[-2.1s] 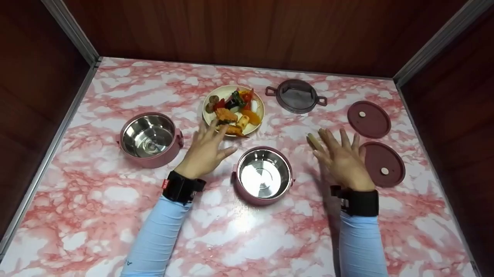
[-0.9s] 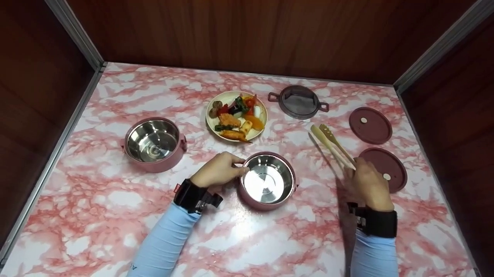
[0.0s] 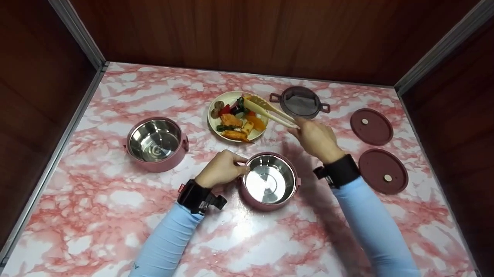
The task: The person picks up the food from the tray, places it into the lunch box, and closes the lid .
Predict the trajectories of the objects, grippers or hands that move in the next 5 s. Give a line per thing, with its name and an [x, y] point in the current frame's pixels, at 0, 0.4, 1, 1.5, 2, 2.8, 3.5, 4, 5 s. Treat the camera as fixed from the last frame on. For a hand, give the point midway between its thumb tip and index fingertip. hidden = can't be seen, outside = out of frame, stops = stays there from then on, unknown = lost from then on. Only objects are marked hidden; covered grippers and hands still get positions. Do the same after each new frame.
cream kitchen tongs: [275, 114] [267, 114] [280, 110] [308, 150] [307, 165] [313, 148] [286, 138] [283, 128] [315, 138]
green pepper piece: [240, 102] [240, 101] [245, 96] [263, 140] [262, 164] stops
chicken wing: [235, 135] [235, 135] [235, 135] [235, 135] [235, 135] [235, 135] [235, 135] [233, 134] [255, 130]
right hand: [296, 127] [287, 126] [302, 123] [331, 154] [325, 165] [328, 152] [301, 138] [299, 128] [337, 139]

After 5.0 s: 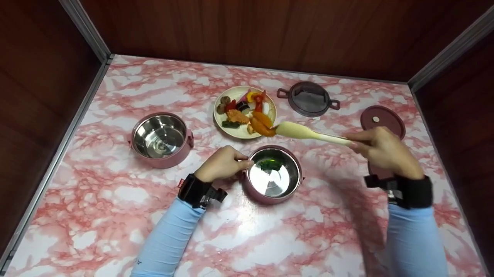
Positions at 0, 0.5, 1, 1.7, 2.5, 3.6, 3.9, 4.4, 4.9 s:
cream kitchen tongs: [324, 136] [333, 171] [319, 175] [311, 170] [314, 154] [293, 126] [280, 120] [274, 117] [272, 113]
chicken wing: [262, 127] [270, 177] [262, 186] stops
right hand: [348, 138] [358, 167] [340, 172] [331, 170] [337, 158] [315, 134] [300, 124] [288, 117] [288, 114]

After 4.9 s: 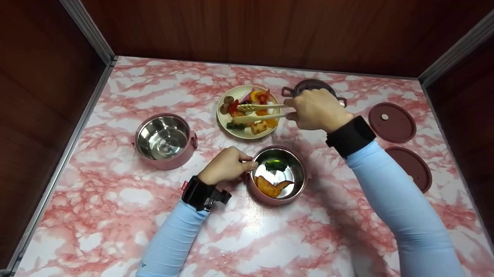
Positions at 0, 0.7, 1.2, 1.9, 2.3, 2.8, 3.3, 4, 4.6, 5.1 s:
cream kitchen tongs: [276, 112] [282, 108] [278, 113] [331, 120] [339, 160] [317, 174] [316, 173] [338, 137] [317, 128] [312, 124]
fried chicken drumette: [239, 115] [243, 118] [242, 118] [269, 119] [283, 157] [268, 170] stops
right hand: [293, 113] [302, 106] [295, 114] [350, 123] [360, 159] [337, 177] [334, 175] [358, 146] [338, 139] [329, 135]

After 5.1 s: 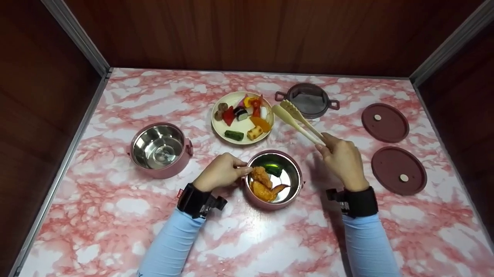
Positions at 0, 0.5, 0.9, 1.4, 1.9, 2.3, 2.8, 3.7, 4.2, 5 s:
cream kitchen tongs: [305, 127] [294, 132] [294, 125] [283, 111] [270, 108] [269, 108] [279, 104] [338, 136] [318, 163] [314, 172]
white shrimp with red tail: [264, 110] [264, 110] [264, 110] [264, 110] [261, 107] [260, 106] [261, 105] [281, 148] [276, 168] [277, 183]
right hand: [321, 137] [313, 146] [312, 138] [305, 117] [290, 107] [289, 108] [298, 104] [354, 130] [341, 160] [339, 168]

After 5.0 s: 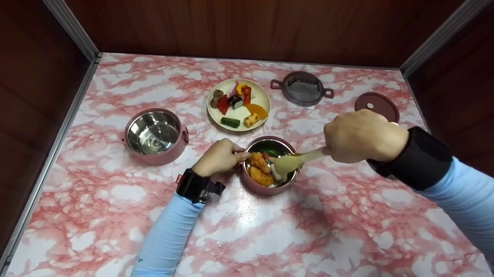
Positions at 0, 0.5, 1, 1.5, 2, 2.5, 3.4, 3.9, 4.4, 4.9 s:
cream kitchen tongs: [312, 155] [322, 120] [312, 103] [297, 105] [289, 107] [286, 108] [289, 109] [307, 116] [321, 171] [314, 175]
orange pumpkin slice: [258, 110] [258, 110] [258, 110] [258, 110] [258, 110] [258, 112] [259, 110] [267, 106] [283, 152] [283, 154]
right hand: [337, 150] [347, 121] [334, 107] [318, 110] [313, 112] [310, 114] [312, 115] [328, 123] [343, 179] [334, 183]

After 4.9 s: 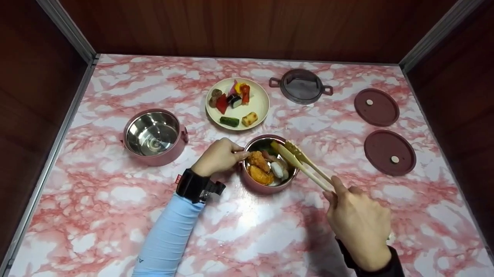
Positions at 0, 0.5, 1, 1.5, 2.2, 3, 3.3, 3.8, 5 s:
cream kitchen tongs: [314, 172] [315, 173] [321, 174] [315, 173] [314, 163] [313, 160] [321, 157] [318, 157] [314, 126]
right hand: [334, 180] [335, 184] [343, 185] [337, 183] [334, 175] [330, 158] [328, 148] [339, 158] [331, 128]

